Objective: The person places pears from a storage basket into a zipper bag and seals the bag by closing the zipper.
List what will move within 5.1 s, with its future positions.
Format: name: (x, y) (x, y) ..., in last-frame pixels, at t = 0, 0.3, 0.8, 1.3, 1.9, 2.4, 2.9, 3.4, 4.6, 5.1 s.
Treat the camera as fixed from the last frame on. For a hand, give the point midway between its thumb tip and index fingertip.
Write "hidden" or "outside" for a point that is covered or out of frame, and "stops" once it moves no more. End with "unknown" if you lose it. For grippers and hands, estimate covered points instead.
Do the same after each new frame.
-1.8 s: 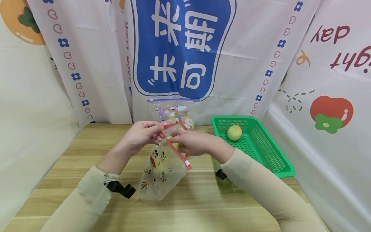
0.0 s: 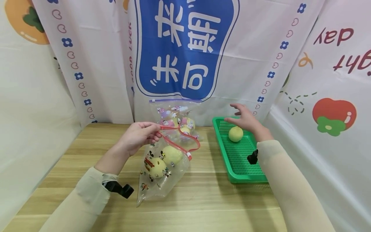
yellow pear: (235, 134) (235, 134) (234, 134) (238, 139) (237, 125) (224, 109) (195, 119) (179, 139) (164, 180) (168, 177)
yellow pear: (172, 155) (172, 155) (172, 155) (172, 154) (172, 155) (173, 155) (172, 156) (171, 157) (169, 163) (168, 159)
right hand: (222, 112) (229, 117) (229, 129) (228, 137) (229, 123) (216, 112) (188, 126) (174, 143) (182, 166) (188, 157)

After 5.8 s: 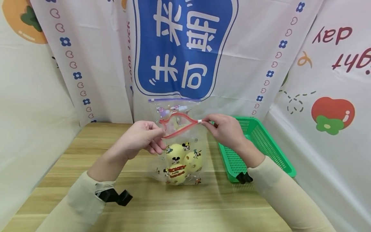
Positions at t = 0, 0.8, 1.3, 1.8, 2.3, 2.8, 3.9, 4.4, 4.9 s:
left hand: (159, 136) (166, 133) (196, 128) (198, 129) (194, 130) (185, 133) (163, 134) (153, 133) (143, 132)
right hand: (196, 124) (200, 129) (200, 130) (200, 130) (200, 130) (204, 131) (210, 132) (214, 132) (218, 132)

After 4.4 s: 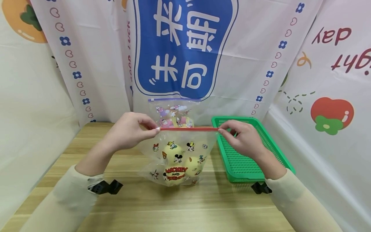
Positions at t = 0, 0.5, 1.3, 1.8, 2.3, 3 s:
left hand: (153, 133) (143, 132) (139, 137) (139, 138) (141, 127) unknown

